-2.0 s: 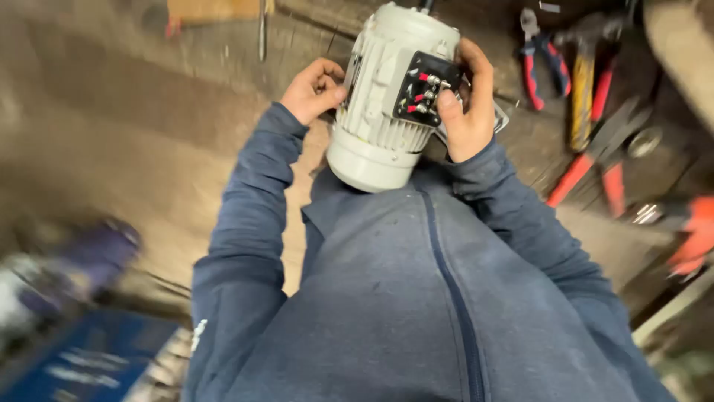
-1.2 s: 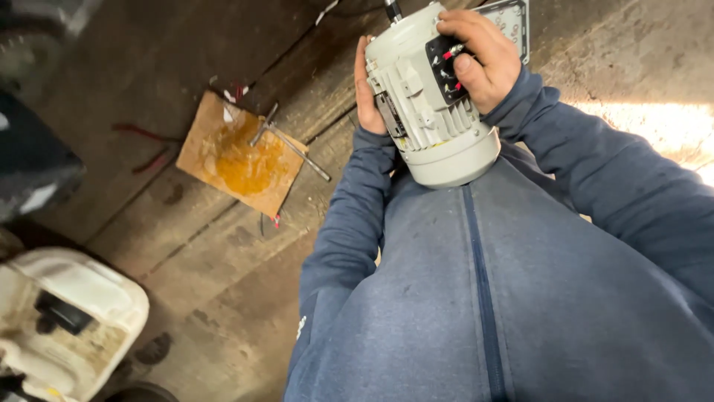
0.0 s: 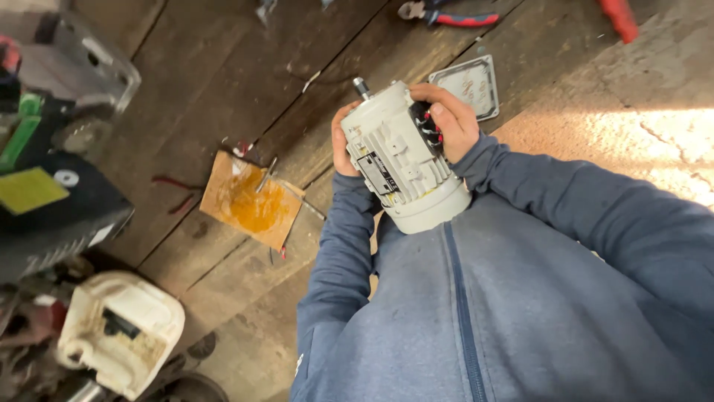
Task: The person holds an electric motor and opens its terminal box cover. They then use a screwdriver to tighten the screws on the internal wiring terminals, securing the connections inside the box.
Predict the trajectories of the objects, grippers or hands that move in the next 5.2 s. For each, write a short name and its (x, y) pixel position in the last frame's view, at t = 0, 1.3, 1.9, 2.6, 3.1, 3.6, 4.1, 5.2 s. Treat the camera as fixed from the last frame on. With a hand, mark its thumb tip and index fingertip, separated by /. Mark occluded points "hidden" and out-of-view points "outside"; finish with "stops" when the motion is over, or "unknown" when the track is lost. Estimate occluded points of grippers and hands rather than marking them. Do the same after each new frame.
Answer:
light grey electric motor: (403, 159) (433, 147) (427, 152) (433, 149) stops
left hand: (335, 131)/(351, 108) (362, 140)/(360, 124) (355, 146)/(350, 120) (364, 142)/(358, 123) (367, 140)/(361, 122) stops
right hand: (437, 107)/(418, 97) (463, 61)/(429, 69) (454, 86)/(436, 81) (442, 63)/(431, 79) (437, 55)/(434, 78) (439, 58)/(431, 76) (442, 58)/(430, 77) (451, 60)/(435, 75)

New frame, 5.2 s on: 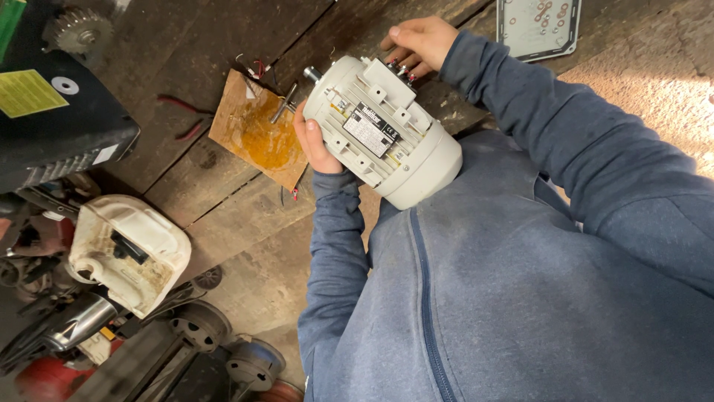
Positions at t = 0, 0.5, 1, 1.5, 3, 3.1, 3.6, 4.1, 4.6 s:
right hand: (394, 30)/(384, 44) (399, 26)/(387, 39) (398, 53)/(383, 49) (405, 65)/(393, 61) (457, 62)/(452, 52) (466, 70)/(462, 59) (417, 87)/(407, 66) (416, 84)/(409, 79) (418, 86)/(410, 84)

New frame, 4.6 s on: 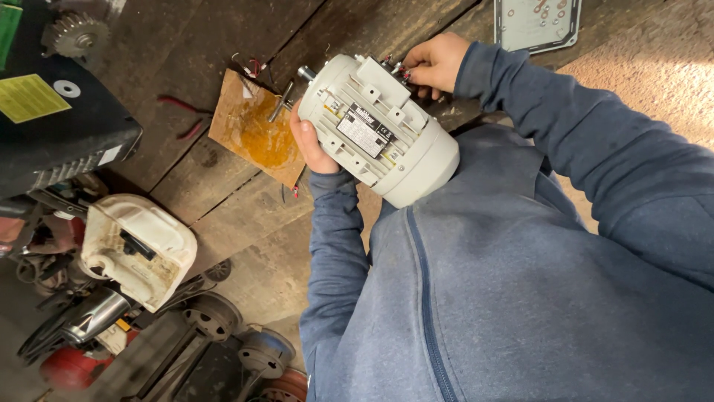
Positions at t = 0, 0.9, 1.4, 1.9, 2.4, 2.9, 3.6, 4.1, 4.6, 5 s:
left hand: (304, 122)/(305, 98) (304, 121)/(306, 96) (304, 122)/(307, 97) (304, 125)/(309, 98) (306, 126)/(311, 98) (305, 125)/(311, 98) (308, 126)/(313, 97) (311, 131)/(318, 102) (310, 135)/(320, 105) (310, 138)/(308, 106)
right hand: (412, 74)/(404, 72) (413, 72)/(405, 66) (396, 57)/(388, 58) (396, 62)/(392, 66) (397, 63)/(399, 64) (420, 71)/(403, 61) (415, 61)/(407, 56) (504, 42)/(508, 30) (532, 49)/(537, 37) (429, 112)/(413, 67)

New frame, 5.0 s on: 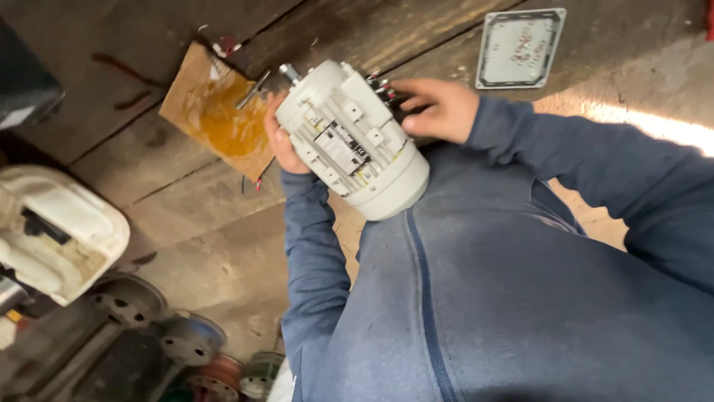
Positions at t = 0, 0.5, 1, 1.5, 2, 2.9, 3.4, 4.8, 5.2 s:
light grey electric motor: (351, 140) (331, 112) (314, 120) (309, 137) (297, 118) (318, 116) (323, 111) (285, 162) (301, 165)
grey square terminal box cover: (519, 49) (519, 49) (519, 49) (519, 49) (519, 49) (519, 49) (519, 49) (365, 105) (417, 85)
bunch of small nuts and washers: (525, 50) (525, 50) (525, 50) (525, 50) (525, 50) (525, 50) (525, 50) (413, 75) (450, 64)
left hand: (281, 132)/(281, 98) (275, 141)/(257, 112) (284, 119)/(246, 103) (306, 118)/(272, 68) (288, 171)/(256, 137) (256, 146)/(253, 117) (244, 117)/(247, 96) (262, 177)/(255, 164) (287, 166)/(272, 143)
right hand: (408, 125)/(397, 78) (391, 100)/(369, 84) (235, 30)/(237, 29) (326, 55)/(311, 44) (347, 39)/(338, 27) (390, 54)/(396, 59) (404, 42)/(426, 75) (405, 50)/(406, 29) (463, 46)/(472, 27)

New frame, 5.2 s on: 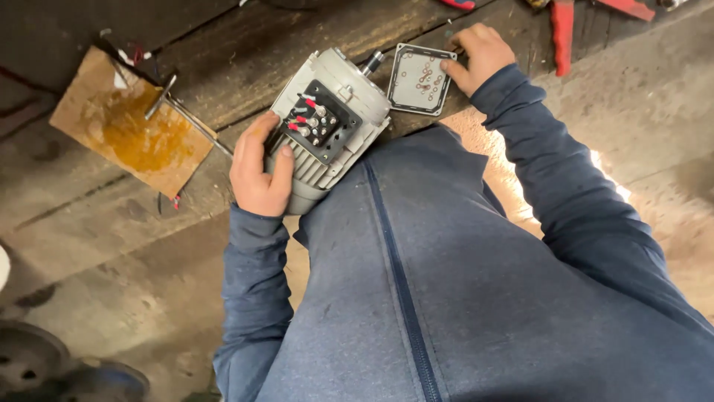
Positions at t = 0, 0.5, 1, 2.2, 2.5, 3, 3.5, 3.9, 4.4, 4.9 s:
light grey electric motor: (325, 128) (302, 138) stops
grey square terminal box cover: (421, 80) (454, 67) outside (490, 25) (472, 54) (488, 53) (492, 48) outside (505, 11) (440, 18)
bunch of small nuts and washers: (428, 82) (449, 81) outside (464, 46) hidden hidden hidden (461, 42) (446, 50) hidden
left hand: (284, 147)/(272, 118) (346, 167)/(354, 157) (406, 142)/(414, 132) (432, 24)/(465, 12) (434, 17)/(465, 6) (445, 8)/outside (449, 10)/(480, 1) (443, 19)/(465, 3) (427, 20)/(450, 4) (375, 133)/(377, 157)
right hand: (445, 63)/(454, 48) (482, 73)/(484, 64) outside (497, 49)/(502, 20) (498, 67)/(477, 47) (502, 72)/(485, 69) (505, 70)/(489, 67) (522, 2)/outside (520, 8)/outside (463, 20)/(447, 4)

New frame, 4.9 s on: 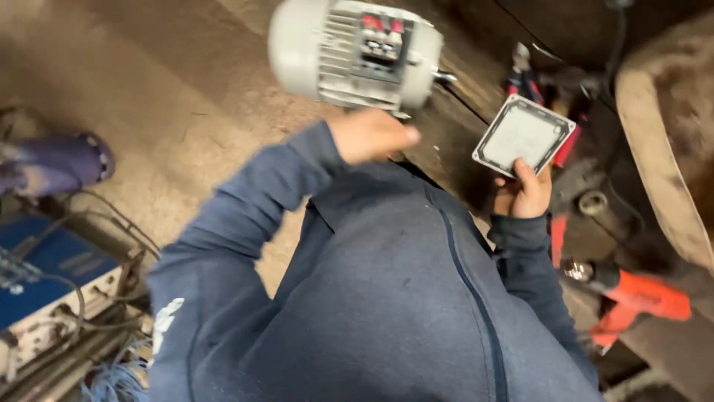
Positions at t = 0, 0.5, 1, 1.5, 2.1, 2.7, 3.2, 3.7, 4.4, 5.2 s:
light grey electric motor: (357, 54) (357, 54) (357, 54) (357, 54) (357, 54) (357, 54) (357, 54) (357, 54) (378, 166) (374, 150)
grey square terminal box cover: (523, 138) (508, 129) (493, 161) (506, 151) (514, 175) (474, 198) (443, 263) (468, 252) (473, 238) (500, 258)
left hand: (413, 130)/(389, 145) outside unknown
right hand: (524, 161)/(529, 142) (503, 158)/(519, 139) (491, 192)/(503, 180) (510, 191)/(502, 187) (525, 216)/(518, 210) (471, 224)/(487, 214) (464, 271)/(461, 239) (481, 269)/(481, 224) (503, 237)/(494, 251) (550, 269)/(556, 273)

